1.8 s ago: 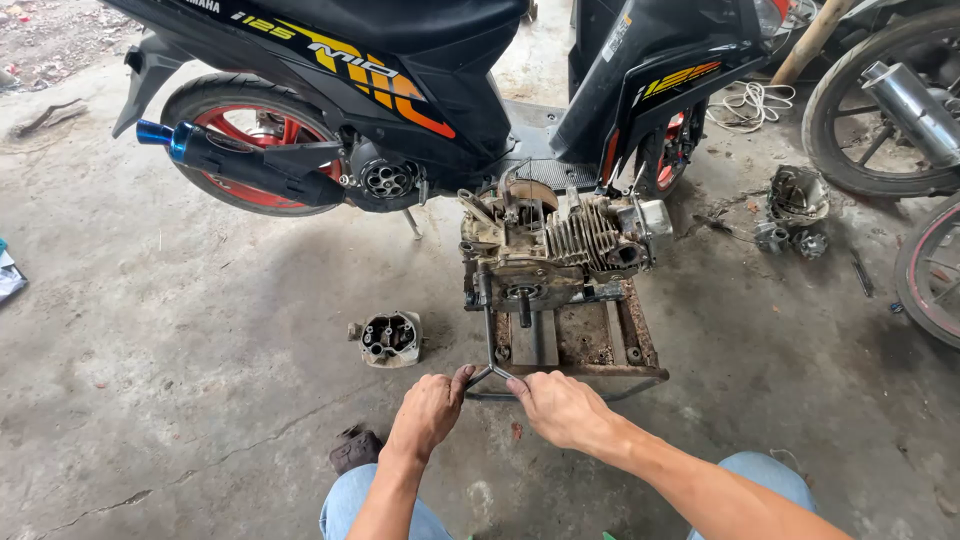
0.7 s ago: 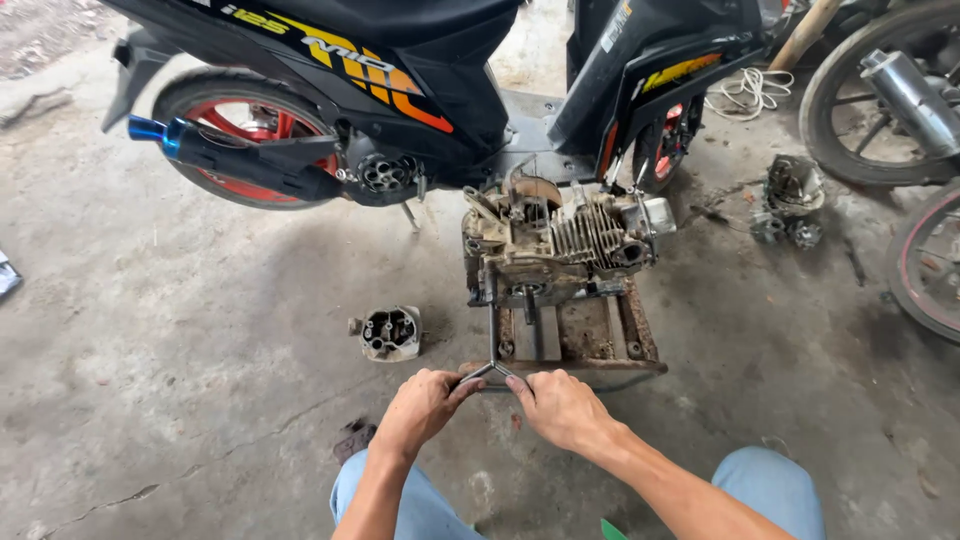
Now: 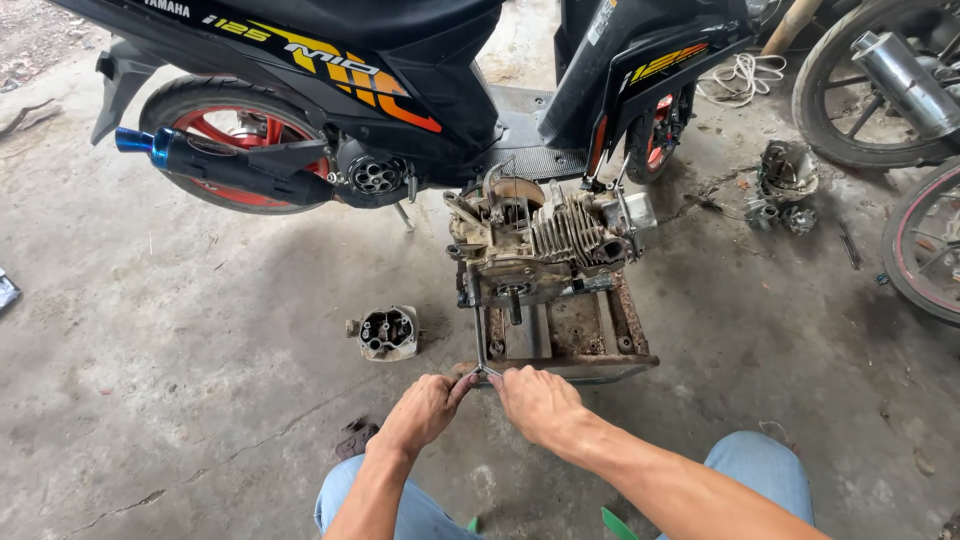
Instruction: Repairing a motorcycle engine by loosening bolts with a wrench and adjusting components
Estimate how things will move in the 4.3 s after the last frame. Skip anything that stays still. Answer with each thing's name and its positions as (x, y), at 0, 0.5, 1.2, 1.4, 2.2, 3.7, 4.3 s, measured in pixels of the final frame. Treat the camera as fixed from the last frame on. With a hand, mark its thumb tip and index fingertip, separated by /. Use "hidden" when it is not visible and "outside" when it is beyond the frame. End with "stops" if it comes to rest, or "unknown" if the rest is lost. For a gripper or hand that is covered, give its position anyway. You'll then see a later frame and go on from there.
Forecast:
left hand: (470, 379)/(446, 411) (472, 378)/(442, 413) (469, 379)/(438, 414) (469, 379)/(439, 414) (470, 380)/(437, 419) (478, 344)/(463, 344) (508, 365)/(468, 371)
right hand: (496, 380)/(522, 404) (496, 389)/(519, 410) (498, 391)/(518, 404) (497, 391)/(516, 403) (511, 392)/(517, 404) (620, 336)/(624, 323) (597, 313)/(634, 291)

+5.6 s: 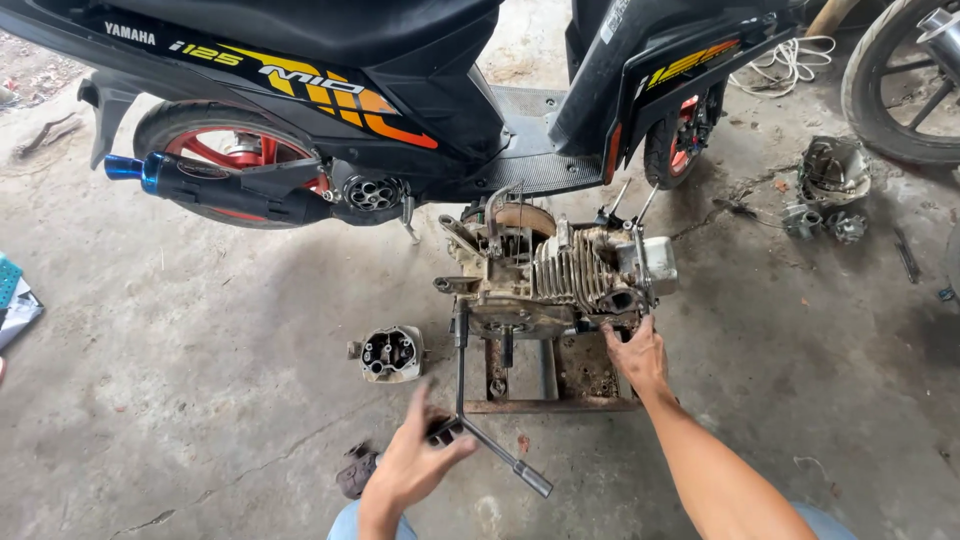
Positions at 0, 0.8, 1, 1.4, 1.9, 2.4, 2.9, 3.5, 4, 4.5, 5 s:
Y-shaped socket wrench: (459, 418) (444, 470) (475, 406) (505, 271) (524, 280) (530, 274) (533, 269) (528, 263) stops
silver offset ring wrench: hidden hidden hidden hidden hidden hidden hidden (546, 229) (585, 210) (573, 163) (680, 225)
left hand: (478, 441)/(429, 373) (462, 467)/(447, 491) (483, 401)/(490, 414) (517, 244)/(503, 267) (545, 259)/(538, 228) (554, 270)/(540, 235) (552, 273)/(538, 238) (556, 262)/(542, 222) (557, 257)/(541, 226) (549, 248)/(542, 238) (523, 230)/(525, 208)
right hand: (606, 324)/(640, 323) (603, 324)/(638, 325) (602, 323)/(640, 318) (604, 333)/(641, 319) (709, 218)/(717, 199) (587, 191)/(585, 180) (585, 202)/(581, 199) (568, 248)/(545, 236) (614, 207)/(613, 203) (618, 175)/(620, 158) (711, 262)/(701, 250)

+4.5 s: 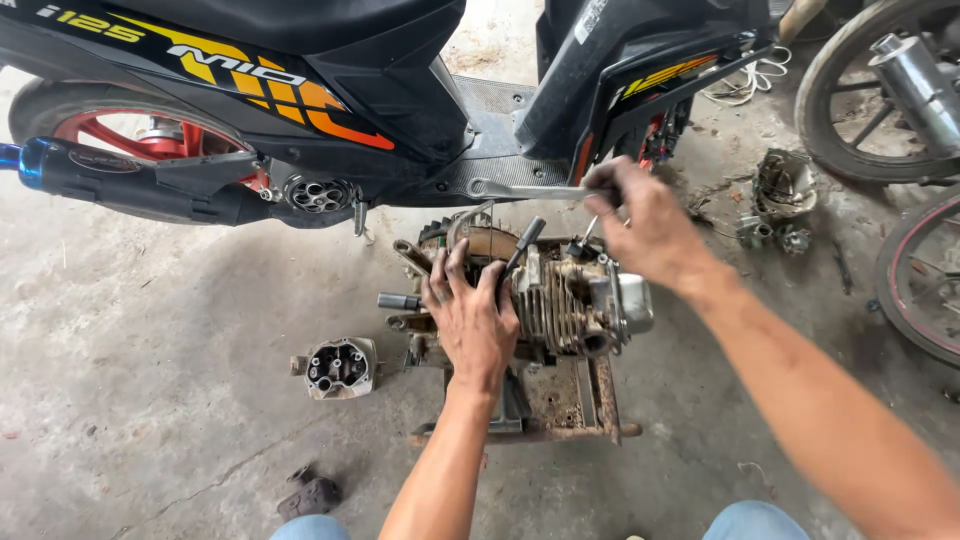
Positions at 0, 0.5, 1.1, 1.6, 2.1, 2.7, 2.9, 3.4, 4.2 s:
Y-shaped socket wrench: (489, 297) (496, 362) (583, 302) (618, 305) (729, 420) (660, 489) (630, 454) (655, 452) hidden
silver offset ring wrench: (537, 192) (646, 268) (654, 293) (648, 318) (693, 329) (634, 392) (634, 375) (613, 387) (502, 428)
left hand: (509, 280)/(501, 269) (480, 271)/(483, 246) (572, 253)/(590, 235) (566, 268)/(564, 244) (602, 310)/(633, 297) (554, 407)/(557, 398) (545, 384)/(541, 378) (569, 393)/(575, 390) (501, 489)/(506, 474)
right hand: (584, 208)/(587, 190) (676, 308)/(665, 295) (668, 332)/(659, 322) (653, 350)/(651, 340) (694, 359)/(694, 352) (646, 406)/(658, 414) (643, 396)/(646, 395) (642, 410)/(629, 400) (490, 396)/(490, 374)

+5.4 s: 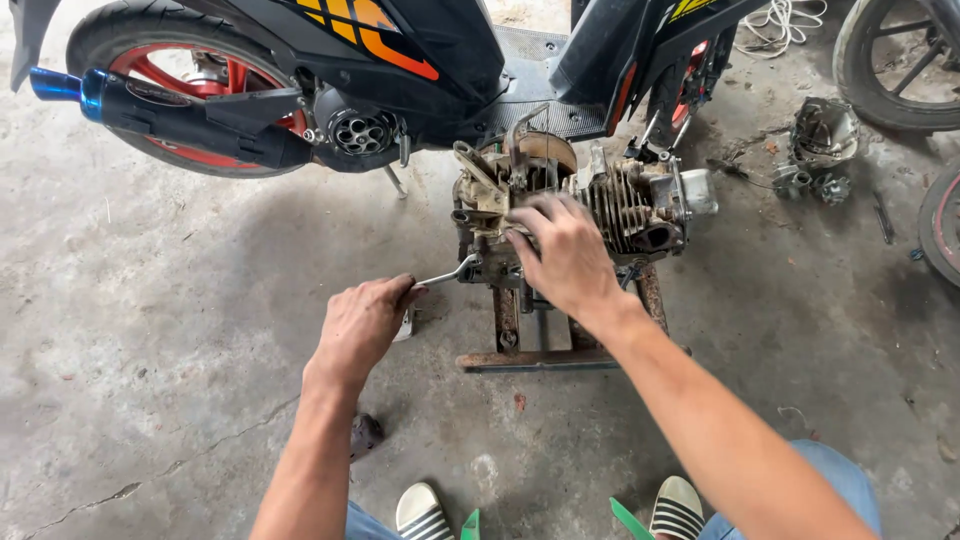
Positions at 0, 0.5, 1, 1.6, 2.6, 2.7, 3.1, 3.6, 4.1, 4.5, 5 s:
silver offset ring wrench: (435, 279) (433, 256) (428, 260) (428, 268) (425, 275) stops
left hand: (415, 290)/(408, 297) (417, 260)/(399, 268) (417, 260)/(394, 275) (416, 278)/(392, 294) (421, 281)/(393, 303) (423, 278)/(389, 303) (424, 283)/(385, 303) (424, 283)/(387, 303) (425, 283)/(391, 301) stops
right hand: (511, 226)/(510, 216) (484, 224)/(480, 224) (450, 220)/(453, 205) (435, 237)/(444, 220) (465, 270)/(440, 215) (451, 291)/(435, 210) (409, 230)/(452, 240) (429, 231)/(448, 233) (440, 235)/(451, 237) stops

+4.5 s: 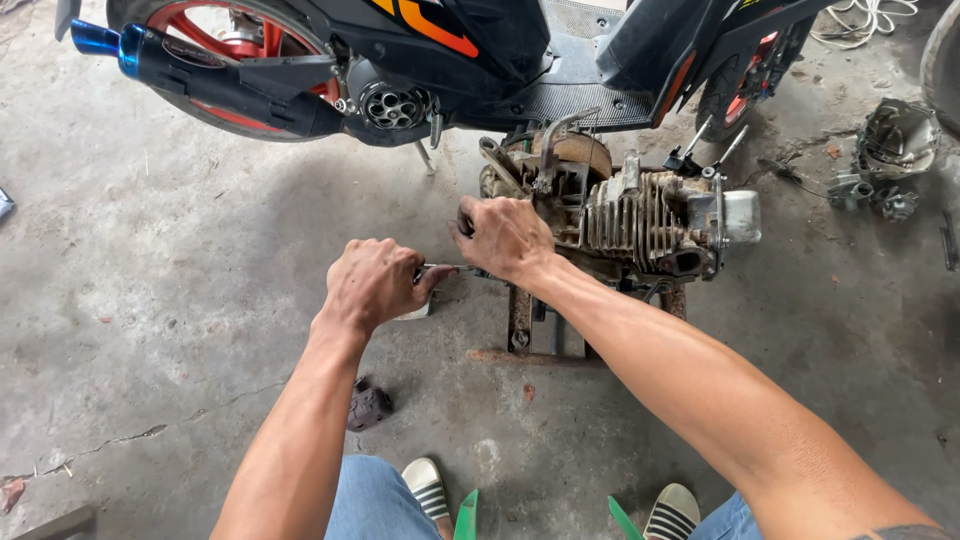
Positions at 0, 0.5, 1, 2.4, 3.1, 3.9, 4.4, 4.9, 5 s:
silver offset ring wrench: (437, 267) (438, 267) (435, 267) (485, 285) (615, 250) (568, 293) (575, 288) (582, 303) (584, 302)
small engine on a rusty frame: (603, 240) (603, 238) (603, 239) (599, 261) (599, 261) (591, 246) stops
left hand: (441, 270)/(404, 286) (442, 271)/(404, 284) (441, 270)/(402, 286) (454, 313)/(475, 297) (560, 237)/(564, 204) (572, 251)/(582, 198) (566, 279)/(589, 204) stops
right hand: (460, 223)/(472, 226) (462, 226)/(470, 225) (461, 226)/(472, 228) (544, 260)/(543, 255) (603, 257)/(586, 265) (573, 298)/(559, 320) (577, 291)/(568, 294) (588, 302)/(579, 322) (584, 311)/(584, 317)

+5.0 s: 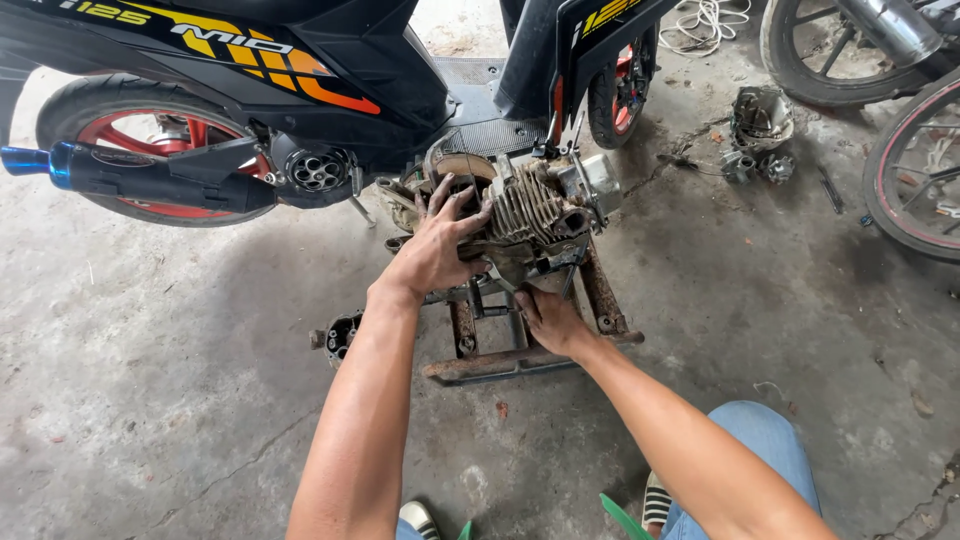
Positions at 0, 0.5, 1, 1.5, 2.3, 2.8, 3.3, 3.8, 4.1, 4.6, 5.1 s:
silver offset ring wrench: (518, 294) (546, 274) (572, 298) (565, 291) (577, 274) (585, 272) (583, 277) (582, 281) (578, 284) (577, 286) (593, 276)
left hand: (488, 271)/(493, 207) (485, 272)/(488, 207) (514, 265)/(496, 198) (525, 266)/(517, 200) (517, 273)/(514, 201) (537, 271)/(510, 200) (532, 276)/(529, 172) (540, 274)/(523, 184) stops
right hand: (518, 302)/(522, 309) (552, 289)/(568, 274) (590, 305)/(593, 330) (575, 296)/(577, 313) (590, 275)/(608, 275) (648, 246)/(629, 268) (667, 257)/(644, 278) (637, 267)/(643, 276) (638, 269)/(642, 279) (643, 272)/(639, 280) (675, 263)/(646, 258)

